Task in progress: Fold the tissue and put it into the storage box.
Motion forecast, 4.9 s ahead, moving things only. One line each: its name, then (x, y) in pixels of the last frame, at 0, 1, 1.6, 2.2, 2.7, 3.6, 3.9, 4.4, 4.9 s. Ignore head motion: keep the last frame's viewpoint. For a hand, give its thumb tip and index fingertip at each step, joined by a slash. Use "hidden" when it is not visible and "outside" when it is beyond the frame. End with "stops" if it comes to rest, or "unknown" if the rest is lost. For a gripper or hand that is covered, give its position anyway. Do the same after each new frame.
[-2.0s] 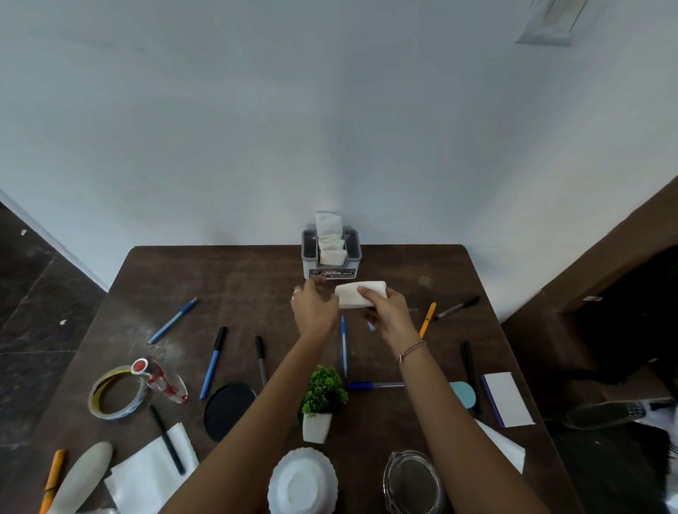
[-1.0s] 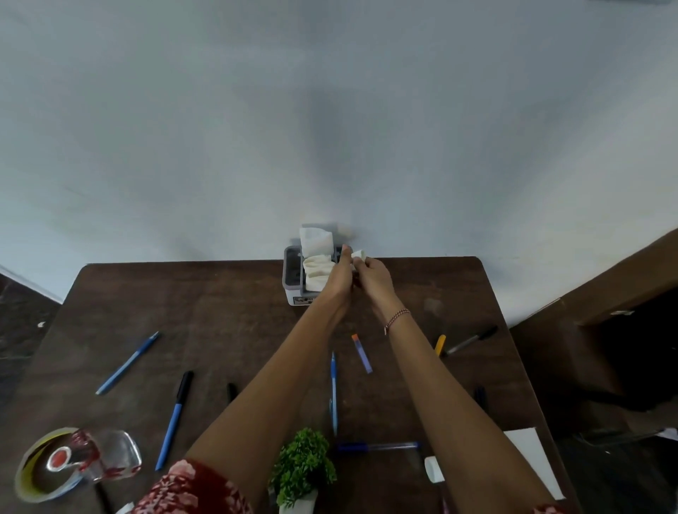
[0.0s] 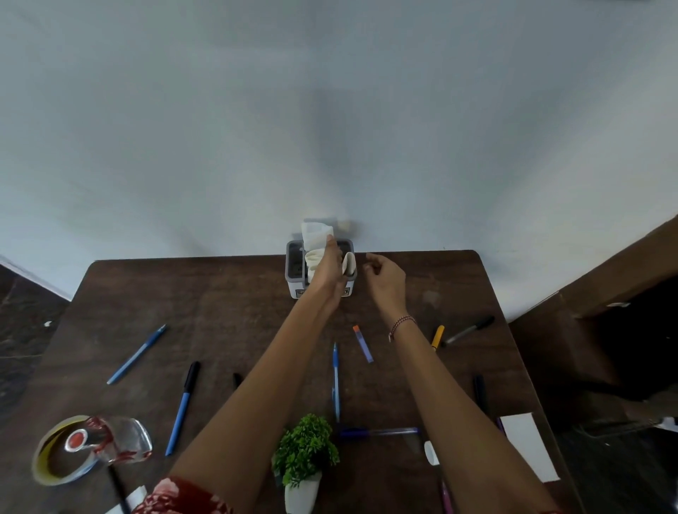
white paper tissue: outside outside outside outside outside (452, 492) (398, 462) (347, 442) (330, 445)
left hand: (330, 235)/(345, 250) (398, 394)/(416, 410) (487, 491)/(490, 498) (506, 489)/(487, 484) (509, 498)/(491, 492) (442, 470)/(429, 446) (391, 440)/(381, 420) (328, 426)/(327, 420) (300, 404)/(323, 405)
right hand: (371, 264)/(370, 254) (433, 406)/(427, 387) outside/(534, 506) outside/(542, 509) outside/(523, 509) (458, 459)/(462, 438) (412, 449)/(412, 424) (370, 422)/(368, 406) (379, 417)/(352, 424)

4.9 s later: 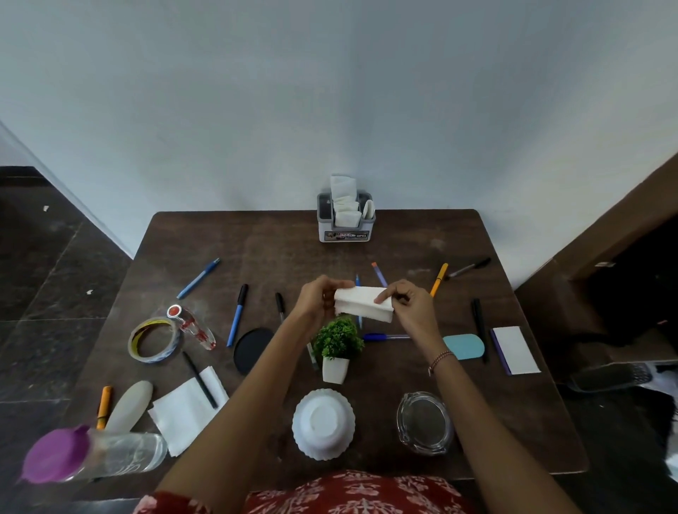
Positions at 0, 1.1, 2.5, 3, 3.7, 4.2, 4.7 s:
white paper tissue: (363, 303) (339, 222) (324, 203) stops
left hand: (338, 289)/(356, 289) (331, 218)/(330, 216) (306, 180)/(326, 198) (300, 190)/(311, 199) (258, 237)/(264, 232) (193, 327)/(194, 318) (201, 394)/(200, 392)
right hand: (397, 302)/(377, 302) (339, 224)/(333, 221) (323, 190)/(312, 197) (322, 198)/(316, 202) (282, 236)/(287, 231) (204, 318)/(197, 313) (195, 385)/(193, 375)

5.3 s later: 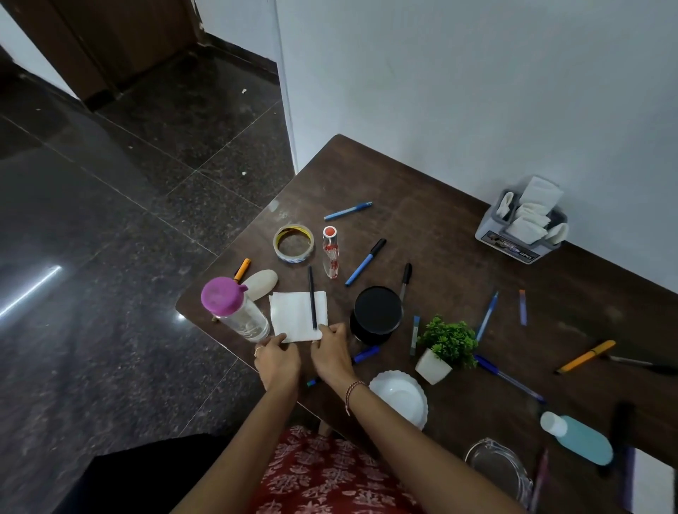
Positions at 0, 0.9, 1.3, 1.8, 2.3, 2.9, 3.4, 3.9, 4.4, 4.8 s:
white paper tissue: (298, 316) (312, 315) (319, 321) (341, 314) (390, 290) (481, 314) (510, 332) (532, 337) (539, 325) (549, 281)
left hand: (290, 347)/(285, 335) (299, 336)/(300, 336) (300, 341)/(301, 339) (319, 336)/(323, 334) (373, 298)/(358, 279) (473, 313)/(459, 269) (499, 326)/(488, 299) (504, 312)/(518, 281) (523, 313)/(510, 286) (523, 268)/(511, 247)
right hand: (317, 339)/(320, 326) (327, 341)/(325, 328) (324, 336)/(323, 321) (342, 329)/(339, 312) (392, 342)/(384, 326) (501, 315)/(484, 307) (537, 332)/(536, 314) (551, 344)/(556, 348) (591, 332)/(581, 317) (551, 278)/(549, 275)

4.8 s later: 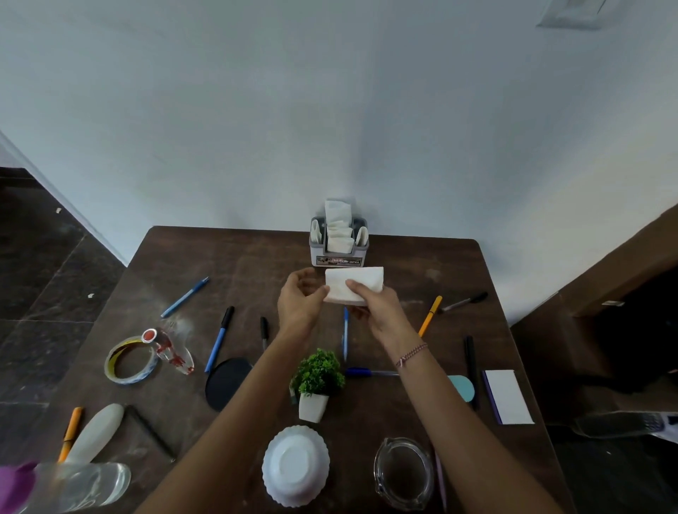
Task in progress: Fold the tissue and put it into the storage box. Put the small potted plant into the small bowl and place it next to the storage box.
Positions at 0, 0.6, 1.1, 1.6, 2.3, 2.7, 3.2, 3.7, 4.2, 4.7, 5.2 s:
white paper tissue: (353, 284) (335, 211) (330, 216) (322, 215) (318, 224) (318, 225) (324, 229) stops
left hand: (325, 286)/(313, 271) (315, 209)/(323, 214) (316, 224)/(302, 219) (311, 222)/(302, 208) (315, 222)/(308, 215) (308, 216)/(303, 215) (307, 237)/(307, 235) (311, 238)/(312, 235) (302, 265)/(297, 262) (277, 355)/(284, 348) (288, 409)/(301, 405)
right hand: (346, 284)/(349, 280) (332, 210)/(330, 212) (332, 217)/(335, 221) (325, 211)/(327, 203) (322, 219)/(330, 207) (319, 217)/(328, 208) (371, 244)/(374, 241) (373, 245)/(374, 243) (372, 278)/(378, 274) (350, 364)/(352, 369) (330, 414)/(330, 413)

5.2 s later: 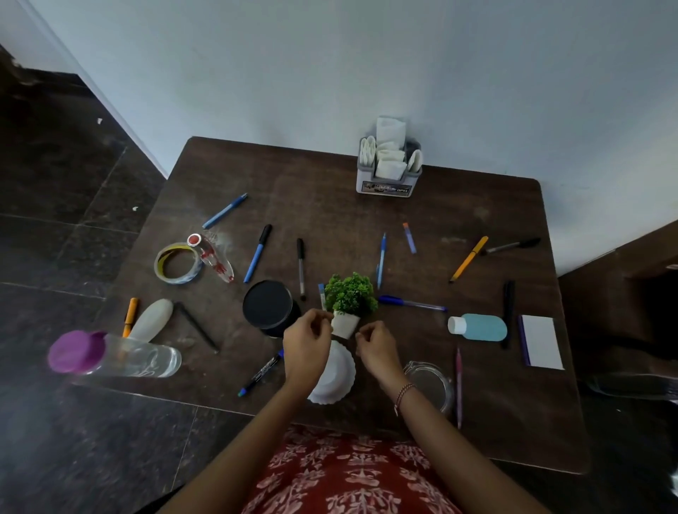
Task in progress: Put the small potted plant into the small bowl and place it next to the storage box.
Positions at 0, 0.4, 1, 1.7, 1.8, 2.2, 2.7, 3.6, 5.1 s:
small white scalloped bowl: (332, 373) (326, 368) (324, 368) (331, 379) (335, 374) (367, 308) (417, 241) (442, 186) (444, 175)
left hand: (322, 321)/(334, 319) (301, 367)/(305, 359) (292, 376)/(295, 380) (292, 386)/(305, 386) (297, 378)/(308, 376) (333, 304)/(343, 305) (404, 243)/(400, 254) (436, 196)/(428, 197) (403, 213)/(406, 212)
right hand: (360, 332)/(360, 332) (356, 350)/(353, 343) (357, 352)/(350, 348) (355, 358)/(352, 356) (358, 350)/(356, 353) (396, 288)/(392, 304) (432, 262)/(436, 265) (463, 193)/(468, 191) (463, 220)/(446, 224)

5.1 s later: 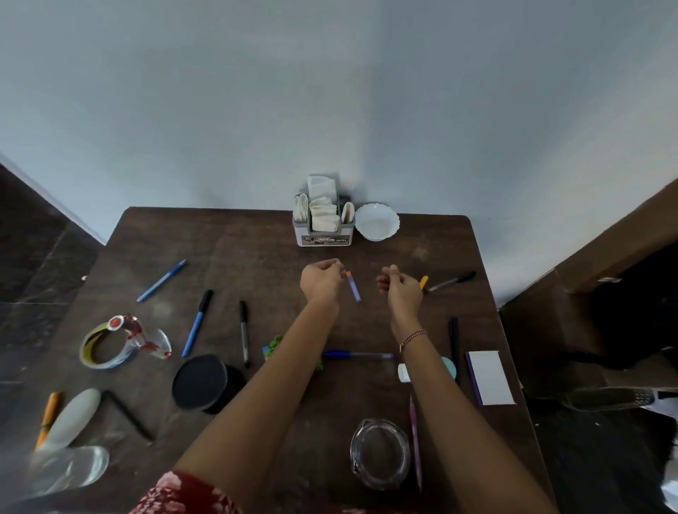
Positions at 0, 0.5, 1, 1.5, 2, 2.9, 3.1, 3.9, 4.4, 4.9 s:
small green plant in white pot: (278, 348) (278, 348) (295, 366) (299, 365) (320, 334) (358, 286) (367, 261) (386, 201) (383, 209) (380, 205)
left hand: (337, 267)/(340, 265) (287, 334)/(273, 330) (277, 358)/(274, 368) (276, 356)/(276, 364) (298, 338)/(309, 336) (358, 276)/(349, 283) (363, 255)/(358, 263) (375, 201)/(373, 202) (378, 199)/(376, 206) (380, 181)/(381, 188)
right hand: (394, 267)/(381, 272) (327, 338)/(331, 341) (305, 358)/(301, 379) (284, 383)/(299, 371) (297, 349)/(319, 330) (363, 274)/(370, 276) (376, 251)/(379, 262) (394, 191)/(397, 206) (390, 200)/(397, 211) (390, 195)/(403, 205)

